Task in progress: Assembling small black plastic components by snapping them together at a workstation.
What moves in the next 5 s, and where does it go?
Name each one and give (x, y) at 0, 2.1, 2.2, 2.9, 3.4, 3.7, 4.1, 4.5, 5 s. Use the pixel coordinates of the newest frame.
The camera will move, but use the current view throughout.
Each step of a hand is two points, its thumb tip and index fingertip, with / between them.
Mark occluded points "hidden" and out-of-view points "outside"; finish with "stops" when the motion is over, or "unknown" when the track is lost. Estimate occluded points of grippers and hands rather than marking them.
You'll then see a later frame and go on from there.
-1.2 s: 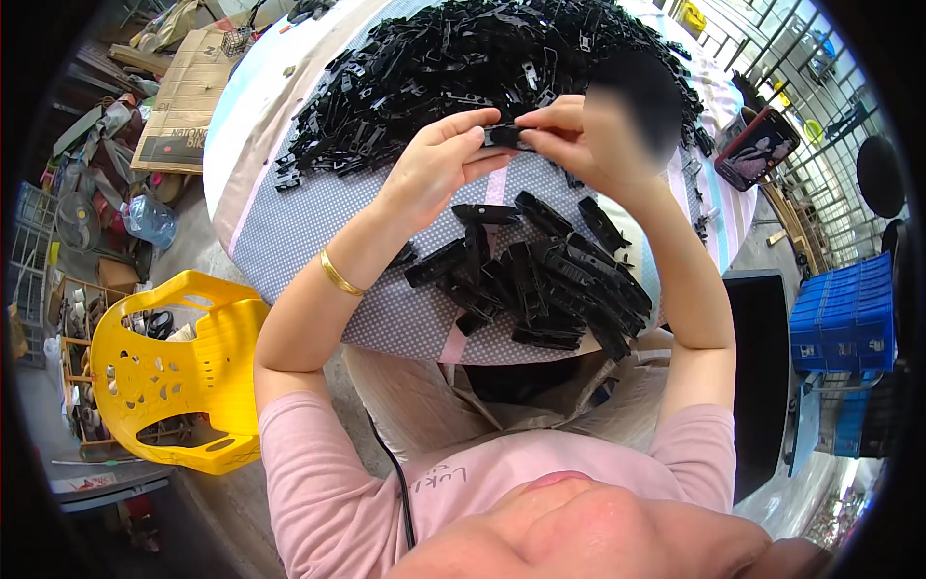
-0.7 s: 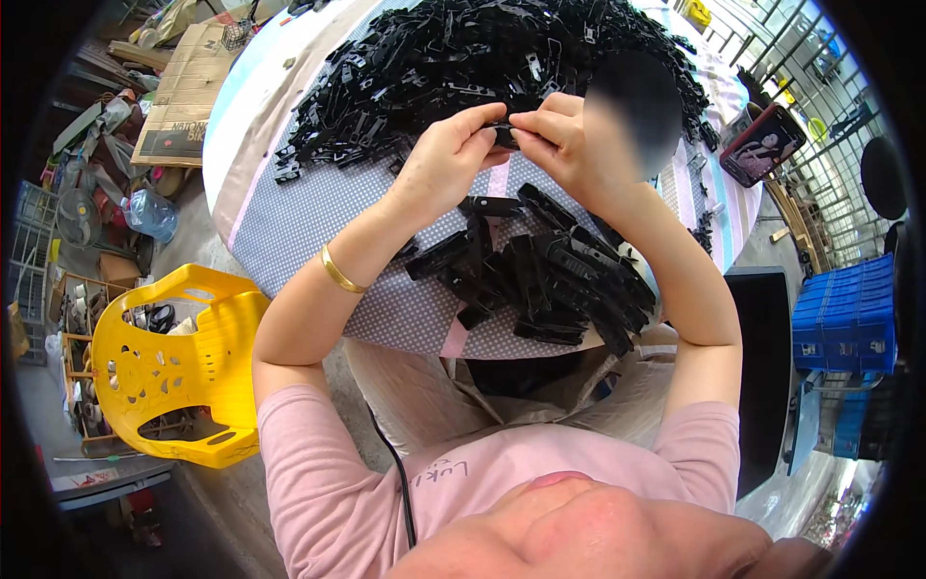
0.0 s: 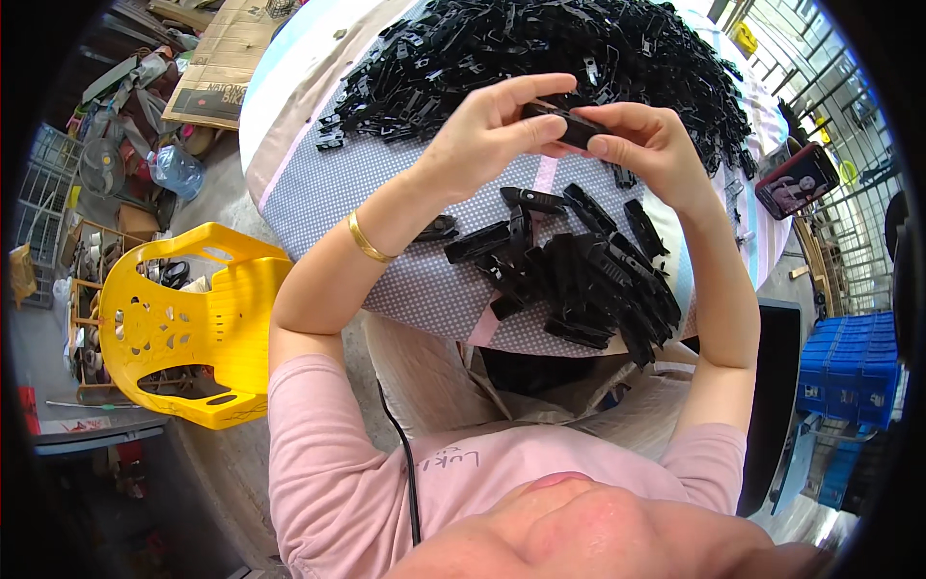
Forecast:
black plastic clip: hidden (534, 127) (535, 127) (533, 126) (533, 119) (547, 130) (546, 144) (545, 140) (533, 134)
small black plastic lever piece: hidden hidden hidden hidden hidden hidden hidden outside (560, 129)
left hand: (561, 125)/(570, 88) (525, 108)/(537, 122) (524, 107)/(537, 120) (521, 107)/(537, 114) (514, 102)/(538, 93) (534, 120)/(546, 112) (536, 133)/(548, 124) (529, 125)/(541, 120) (519, 109)/(541, 116)
right hand: (592, 148)/(574, 116) (571, 137)/(556, 114) (568, 138)/(556, 114) (566, 130)/(561, 114) (557, 139)/(545, 116) (641, 32)/(637, 23) outside outside (580, 126)/(562, 119)

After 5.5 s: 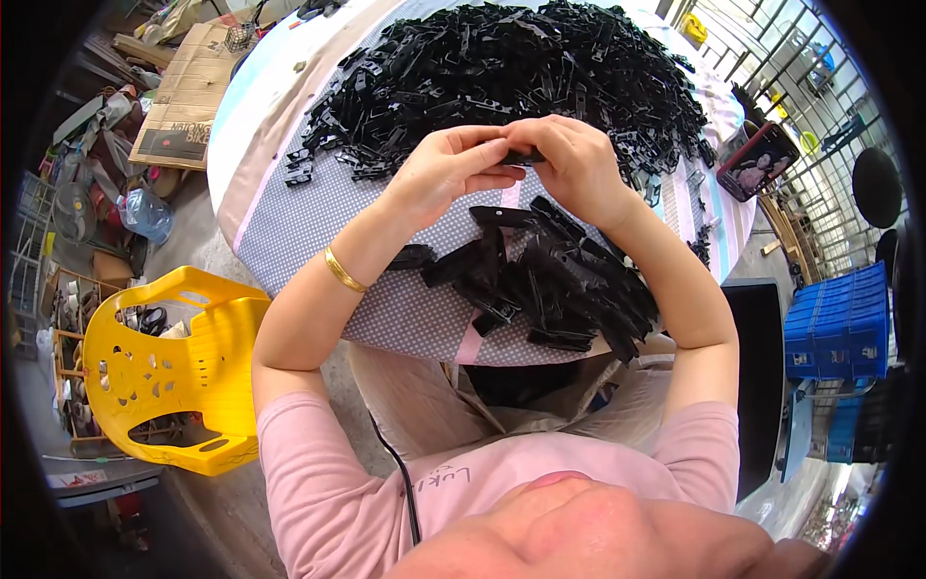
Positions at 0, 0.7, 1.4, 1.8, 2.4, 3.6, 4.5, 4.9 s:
black plastic clip: hidden hidden hidden (489, 153) (507, 157) (500, 152) (517, 157) (509, 152)
left hand: (496, 138)/(513, 139) (501, 144)/(511, 118) (495, 134)/(496, 102) (490, 139)/(497, 116) (487, 144)/(500, 143) (487, 133)/(512, 132) stops
right hand: (533, 154)/(517, 142) (531, 150)/(516, 141) (553, 74)/(549, 52) (547, 159)/(566, 151) (583, 101)/(578, 82) (525, 158)/(512, 140) outside (559, 124)/(533, 117)

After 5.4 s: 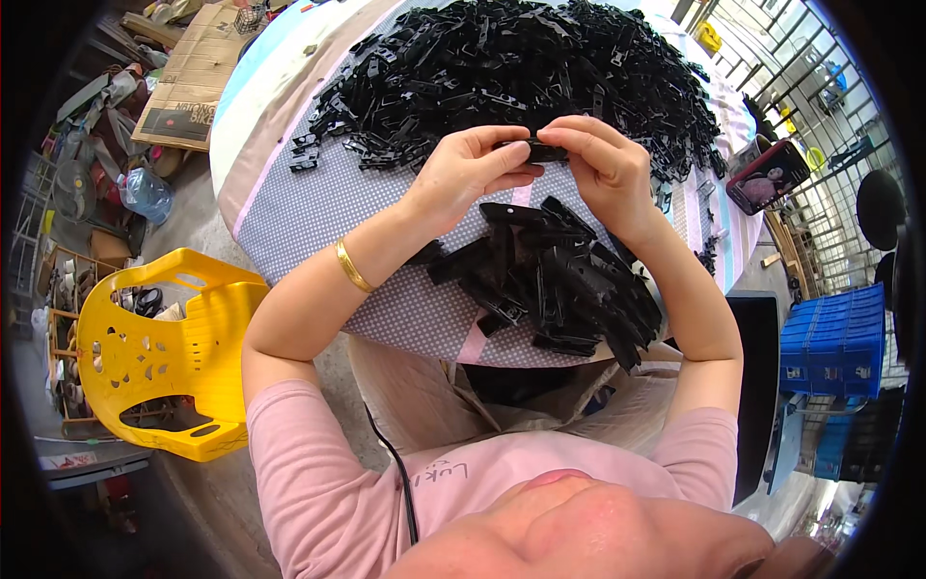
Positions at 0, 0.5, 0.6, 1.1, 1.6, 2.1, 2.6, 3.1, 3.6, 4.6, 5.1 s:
black plastic clip: hidden hidden hidden hidden hidden (550, 136) (542, 135) (537, 134) (538, 139) (533, 156) (537, 137)
left hand: (517, 141)/(531, 136) (519, 149)/(525, 124) (524, 153)/(531, 124) (541, 240)/(564, 213) (417, 49)/(404, 43) (542, 151)/(543, 120) (529, 140)/(541, 119) (530, 138)/(533, 113) (529, 140)/(529, 110) (520, 134)/(544, 138) (519, 127)/(530, 121)
right hand: (573, 144)/(549, 134) (554, 162)/(538, 144) (554, 169)/(541, 149) (593, 172)/(605, 157) (588, 159)/(607, 149) (591, 127)/(588, 126) (572, 136)/(576, 140) (562, 144)/(568, 143) (569, 65)/(572, 68) (557, 148)/(553, 124) (597, 118)/(569, 104)

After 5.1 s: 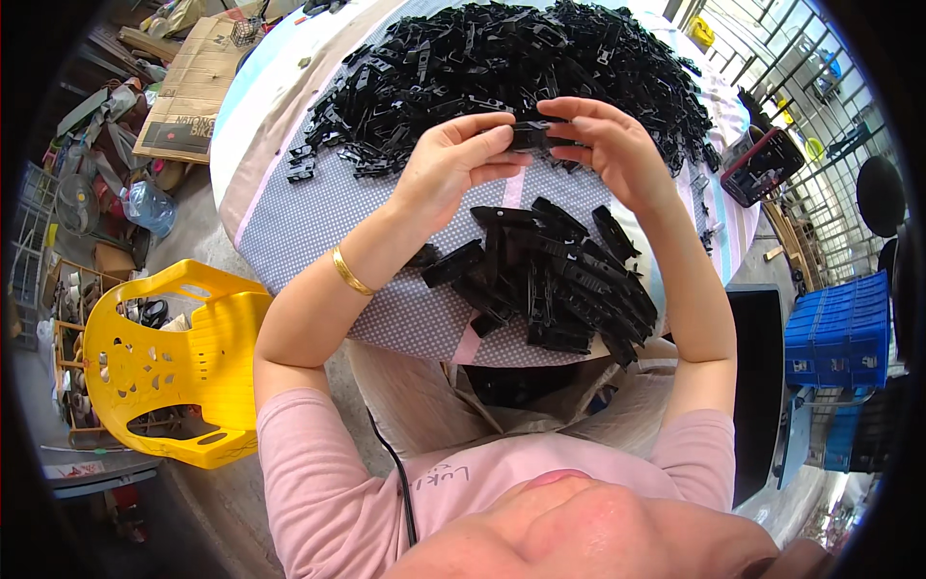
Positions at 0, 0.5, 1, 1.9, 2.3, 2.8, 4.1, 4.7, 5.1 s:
black plastic clip: hidden hidden hidden (452, 110) (478, 130) (495, 130) (506, 150) (512, 148) (522, 161)
small black plastic lever piece: (537, 135) (540, 160) hidden hidden hidden hidden hidden hidden hidden
small black plastic lever piece: hidden hidden hidden hidden hidden (553, 191) hidden (548, 164) (536, 162)
left hand: (504, 131)/(517, 124) (529, 154)/(534, 127) (499, 146)/(503, 129) (447, 81)/(469, 86) (476, 119)/(491, 110) (480, 110)/(499, 119) (513, 153)/(521, 133) (491, 140)/(500, 132) (506, 154)/(517, 146)
right hand: (581, 117)/(553, 104) (553, 160)/(537, 149) (517, 106)/(517, 92) (558, 53)/(562, 50) (604, 137)/(607, 129) (593, 169)/(587, 160) (517, 154)/(544, 136) (562, 178)/(554, 151) (545, 182)/(540, 157)

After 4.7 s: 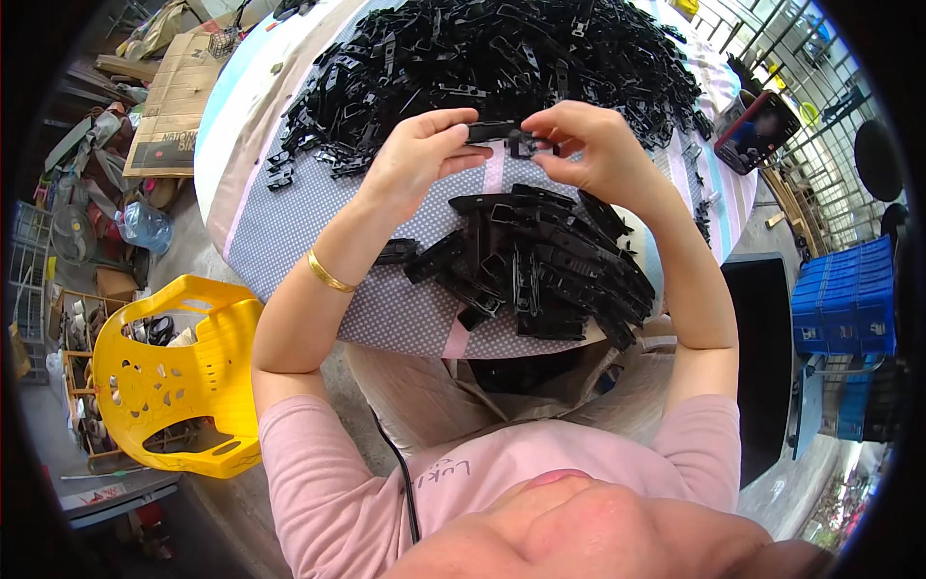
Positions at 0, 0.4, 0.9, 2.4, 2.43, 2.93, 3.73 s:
black plastic clip: hidden hidden hidden (460, 105) (461, 107) (497, 126) (484, 120)
left hand: (465, 126)/(476, 116) (482, 138)/(495, 129) (491, 136)/(497, 107) (436, 93)/(443, 89) (441, 97)/(448, 94) (474, 123)/(487, 111) (481, 125)/(491, 104)
right hand: (543, 157)/(532, 130) (524, 163)/(516, 138) (520, 137)/(519, 104) (546, 144)/(527, 127) (545, 144)/(528, 126) (514, 133)/(505, 107) (496, 90)/(486, 76)

